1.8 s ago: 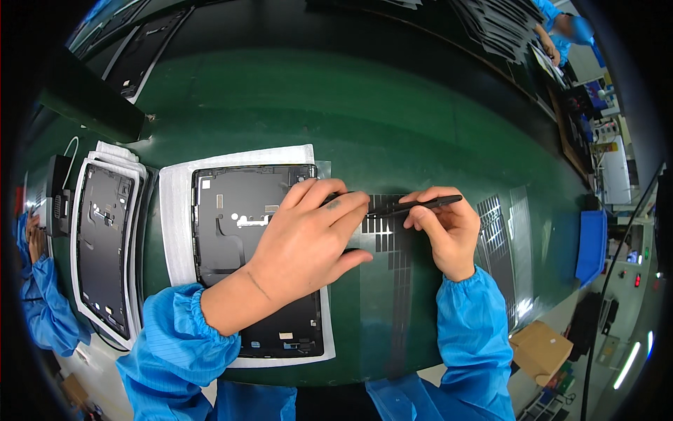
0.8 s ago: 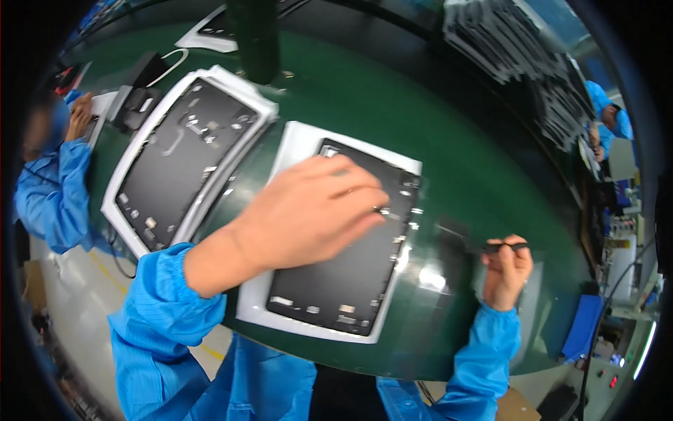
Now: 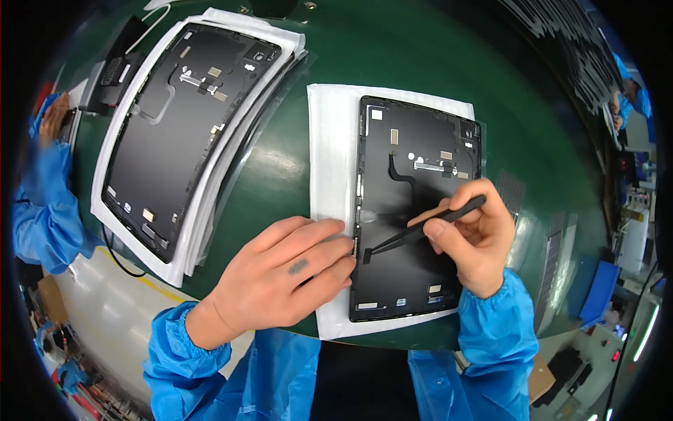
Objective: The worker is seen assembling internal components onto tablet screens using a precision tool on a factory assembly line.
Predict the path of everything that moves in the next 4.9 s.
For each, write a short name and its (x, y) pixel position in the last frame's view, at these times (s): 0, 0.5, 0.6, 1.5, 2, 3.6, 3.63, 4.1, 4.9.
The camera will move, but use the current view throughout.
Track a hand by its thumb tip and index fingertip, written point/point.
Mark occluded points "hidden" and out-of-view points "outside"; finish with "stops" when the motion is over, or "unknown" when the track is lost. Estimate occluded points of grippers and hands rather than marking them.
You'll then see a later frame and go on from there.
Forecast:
black tweezers: (429, 225) (425, 227) (423, 228) (423, 220) (420, 213) (526, 213) (527, 214) (529, 215) (509, 229)
small black adhesive strip: (367, 256) (362, 255) (361, 255) (359, 246) (355, 243) hidden hidden hidden hidden
left hand: (336, 275)/(346, 261) (334, 268)/(340, 263) (334, 269)/(340, 262) (332, 266)/(351, 262) (320, 262)/(343, 257) (484, 229)/(502, 199) (484, 229)/(502, 199) (484, 231)/(501, 204) (386, 197)/(406, 173)
right hand: (424, 230)/(448, 203) (422, 230)/(449, 206) (421, 231)/(447, 204) (417, 220)/(442, 199) (409, 218)/(433, 198) (522, 212)/(528, 204) (522, 213)/(528, 204) (524, 215)/(530, 206) (511, 227)/(520, 216)

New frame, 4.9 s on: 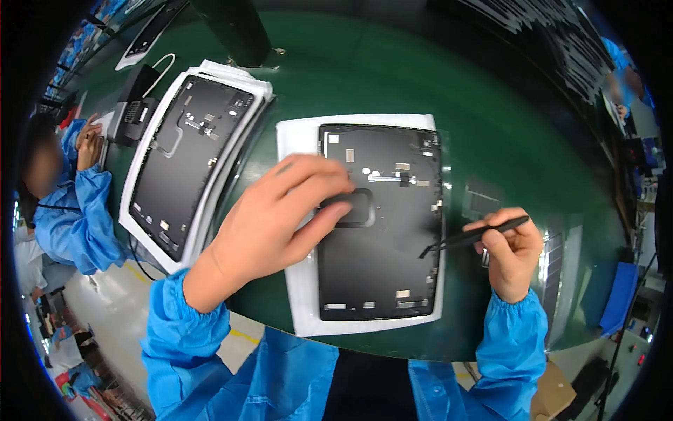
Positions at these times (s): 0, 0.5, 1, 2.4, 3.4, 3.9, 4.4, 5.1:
black tweezers: (480, 234) (377, 179) (373, 174) (376, 162) (508, 199) (501, 214) stops
small black adhesive strip: (425, 252) (325, 212) (322, 207) (320, 189) hidden hidden hidden hidden
left hand: (334, 210)/(344, 187) (300, 246)/(306, 224) (301, 248)/(306, 225) (287, 217)/(313, 203) (297, 191)/(321, 174) (453, 238)/(463, 199) (452, 241)/(467, 207) (451, 239)/(465, 211)
right hand: (481, 231)/(490, 218) (376, 179)/(390, 154) (373, 173)/(385, 153) (374, 159)/(386, 141) (510, 195)/(519, 186) (499, 212)/(507, 203) stops

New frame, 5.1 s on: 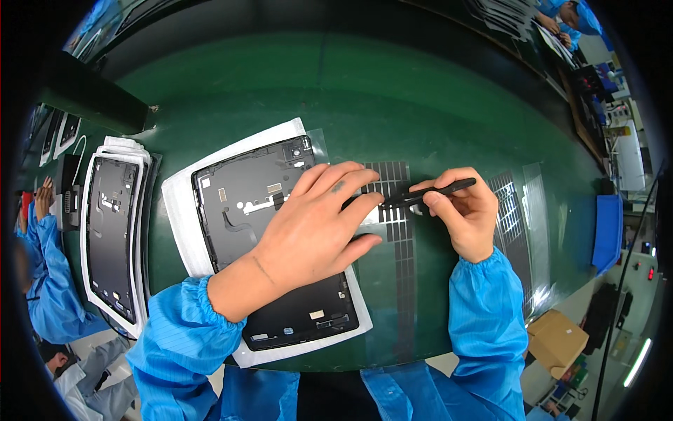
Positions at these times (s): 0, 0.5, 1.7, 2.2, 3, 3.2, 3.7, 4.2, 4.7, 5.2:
black tweezers: (429, 194) (441, 188) (242, 154) (235, 153) stops
left hand: (369, 238)/(375, 203) (370, 233)/(373, 195) (199, 232)/(195, 207) (199, 234)/(195, 205) unknown
right hand: (426, 194)/(435, 180) (438, 186)/(447, 175) (235, 145)/(252, 123) (229, 145)/(244, 121) (228, 149)/(241, 123) (228, 149)/(241, 123) (226, 150)/(239, 125) stops

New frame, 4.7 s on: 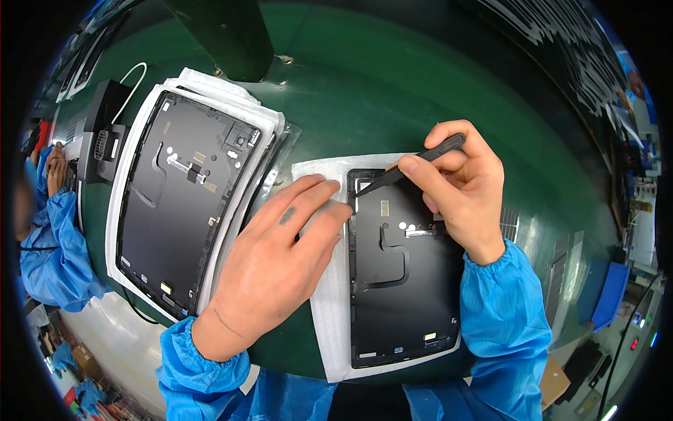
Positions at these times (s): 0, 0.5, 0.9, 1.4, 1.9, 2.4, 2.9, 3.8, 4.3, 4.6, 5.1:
black tweezers: (410, 167) (409, 165) (414, 155) (416, 148) (424, 136) (525, 237) (525, 237) (518, 234) stops
black tablet housing on white foam sheet: (406, 268) (406, 268) (406, 268) (406, 268) (406, 268) (415, 273) (426, 162) outside stops
black tablet housing on white foam sheet: (178, 200) (178, 200) (178, 200) (178, 200) (178, 200) (178, 200) (178, 200) (178, 200) (178, 200) (160, 206) (170, 204)
left hand: (326, 238)/(338, 213) (319, 239)/(345, 219) (299, 222)/(339, 203) (309, 208)/(344, 205) (316, 188)/(344, 190) (327, 285)/(297, 296) (342, 135)/(324, 104) (252, 165)/(242, 137) (113, 179)/(109, 184) (96, 177)/(93, 180) (111, 193)/(105, 198)
right hand: (403, 159)/(423, 141) (400, 161)/(418, 143) (409, 150)/(425, 134) (417, 143)/(429, 132) (419, 134)/(431, 126) (533, 234)/(544, 224) (531, 234)/(537, 230) (524, 232)/(531, 226) stops

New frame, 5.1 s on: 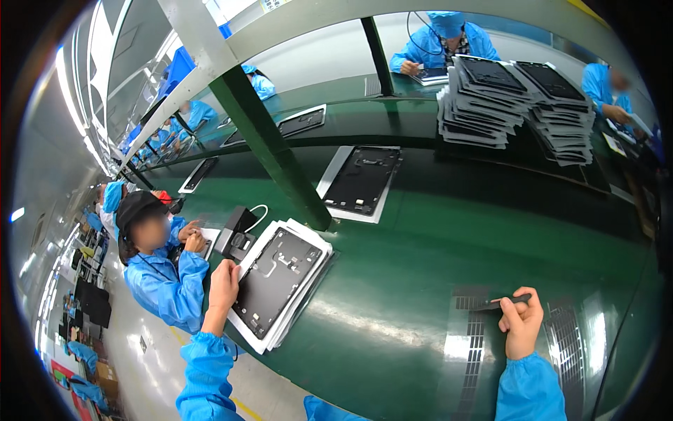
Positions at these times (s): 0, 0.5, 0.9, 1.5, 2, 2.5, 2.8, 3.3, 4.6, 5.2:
black tweezers: (501, 303) (496, 306) (500, 301) (503, 296) (502, 315) (502, 315) (505, 315) (505, 315) (399, 332) (397, 338)
black tablet housing on white foam sheet: (274, 282) (273, 281) (270, 276) (326, 288) (402, 334) stops
left hand: (237, 266)/(232, 267) (231, 269)/(228, 269) (222, 260)/(219, 261) (262, 303)/(265, 280) (355, 324)/(353, 303) (466, 345)/(470, 320) (468, 343)/(472, 319) (466, 344)/(469, 322) (347, 368)/(352, 356) (352, 364)/(354, 356)
right hand: (506, 299)/(515, 293) (500, 302)/(511, 296) (500, 298)/(511, 292) (506, 291)/(515, 284) (499, 315)/(500, 307) (503, 314)/(503, 306) (501, 317)/(502, 309) (505, 313)/(507, 306) (399, 334)/(403, 319) (397, 336)/(410, 318)

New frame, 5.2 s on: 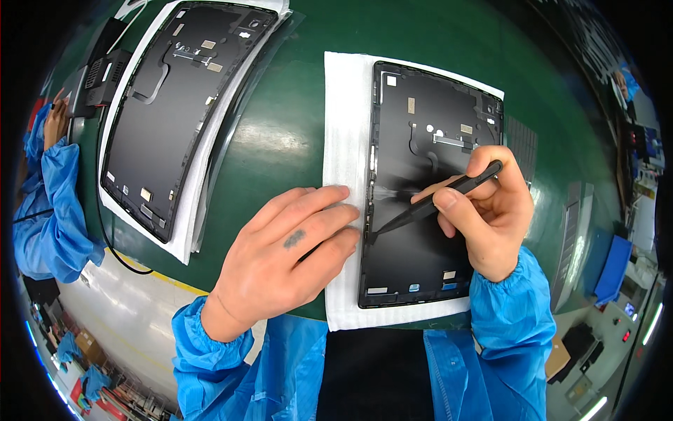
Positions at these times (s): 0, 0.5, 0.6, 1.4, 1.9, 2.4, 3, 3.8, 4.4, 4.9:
black tweezers: (437, 200) (435, 192) (438, 191) (433, 187) (461, 189) (545, 198) (550, 183) (547, 187) (547, 187) (554, 196)
small black adhesive strip: (371, 239) (369, 229) (371, 228) (368, 223) (366, 219) hidden hidden hidden hidden hidden
left hand: (337, 245)/(346, 235) (337, 247)/(345, 235) (337, 246)/(348, 236) (333, 248)/(360, 239) (322, 240)/(360, 225) (334, 241)/(363, 235) (508, 206)/(528, 172) (504, 208)/(520, 177) (505, 206)/(517, 181) (469, 188)/(484, 167)
right hand: (438, 194)/(465, 162) (436, 187)/(463, 157) (437, 188)/(463, 157) (425, 186)/(451, 158) (459, 183)/(485, 153) (553, 194)/(566, 182) (550, 180)/(565, 175) (545, 186)/(561, 180) (546, 186)/(562, 180) (555, 193)/(570, 189)

